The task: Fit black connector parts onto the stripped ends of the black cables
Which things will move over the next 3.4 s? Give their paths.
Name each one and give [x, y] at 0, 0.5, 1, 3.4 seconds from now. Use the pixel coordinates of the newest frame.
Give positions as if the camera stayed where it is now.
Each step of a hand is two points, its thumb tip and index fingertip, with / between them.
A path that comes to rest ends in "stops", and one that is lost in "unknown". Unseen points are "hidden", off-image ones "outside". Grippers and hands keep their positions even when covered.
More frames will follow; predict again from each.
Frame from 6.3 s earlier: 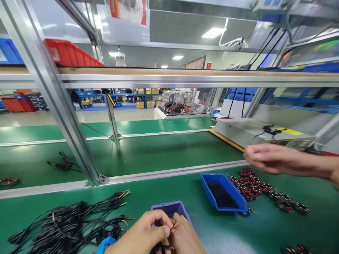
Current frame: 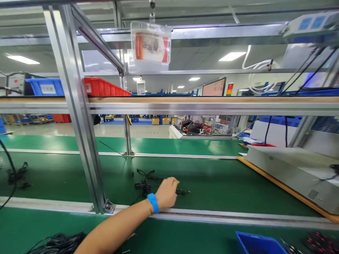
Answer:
bundled black cable: [147, 186] [133, 182] [135, 182] [105, 190]
left hand: [177, 190]/[176, 181] [135, 195]/[134, 193] [138, 190]/[136, 189] outside

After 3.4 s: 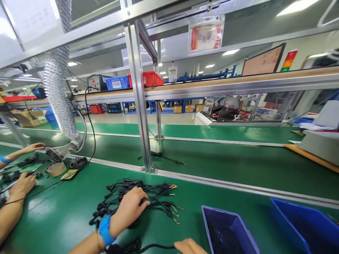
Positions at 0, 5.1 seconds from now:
left hand: [147, 201]/[148, 200] [230, 224]/[220, 232]

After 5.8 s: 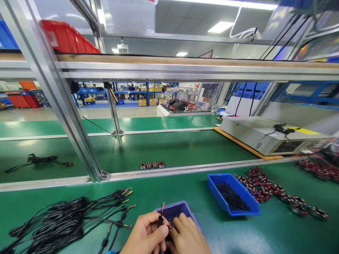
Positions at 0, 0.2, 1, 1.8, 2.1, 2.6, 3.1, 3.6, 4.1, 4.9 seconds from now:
bundled black cable: [160, 225] [159, 224] [160, 226] [165, 227] [160, 235] [161, 240] [166, 237] stops
left hand: [169, 222]/[169, 228] [168, 222]/[166, 230] [172, 227]/[168, 235] [171, 236]/[164, 227] [160, 209]/[168, 209] [171, 220]/[168, 229] [173, 225]/[167, 233] [172, 224]/[167, 234] [171, 226]/[166, 232] [172, 225]/[166, 235]
right hand: [166, 222]/[169, 233] [170, 223]/[171, 239] [178, 222]/[169, 211] [174, 232]/[170, 240] [171, 229]/[168, 230] [169, 232]/[169, 241] [178, 220]/[175, 223] [178, 218]/[176, 222] stops

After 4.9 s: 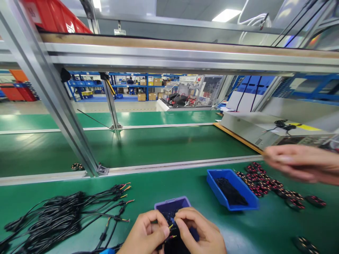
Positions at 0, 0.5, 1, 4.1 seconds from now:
bundled black cable: [164, 236] [164, 237] [165, 237] [78, 157]
left hand: [172, 222]/[165, 231] [171, 221]/[165, 228] [170, 221]/[164, 227] [129, 216]/[132, 217]
right hand: [178, 214]/[175, 220] [177, 215]/[171, 210] [172, 221]/[164, 222] unknown

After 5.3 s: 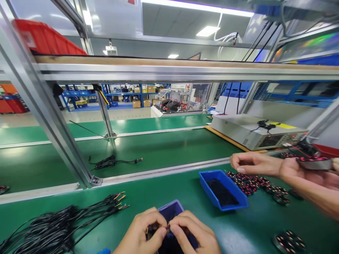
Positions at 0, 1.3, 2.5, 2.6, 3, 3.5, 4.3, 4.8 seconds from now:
bundled black cable: [153, 231] [151, 226] [148, 226] stops
left hand: [169, 225]/[166, 233] [169, 219]/[165, 231] [166, 223]/[163, 231] [164, 222]/[163, 229] [165, 221]/[162, 230] [167, 219]/[162, 232] [158, 217]/[154, 220] [160, 226]/[159, 220]
right hand: [173, 222]/[169, 228] [172, 221]/[166, 219] [173, 225]/[161, 223] [172, 226]/[160, 221] [174, 225]/[161, 217] [175, 222]/[169, 220] [168, 224]/[160, 221] [166, 232]/[163, 232]

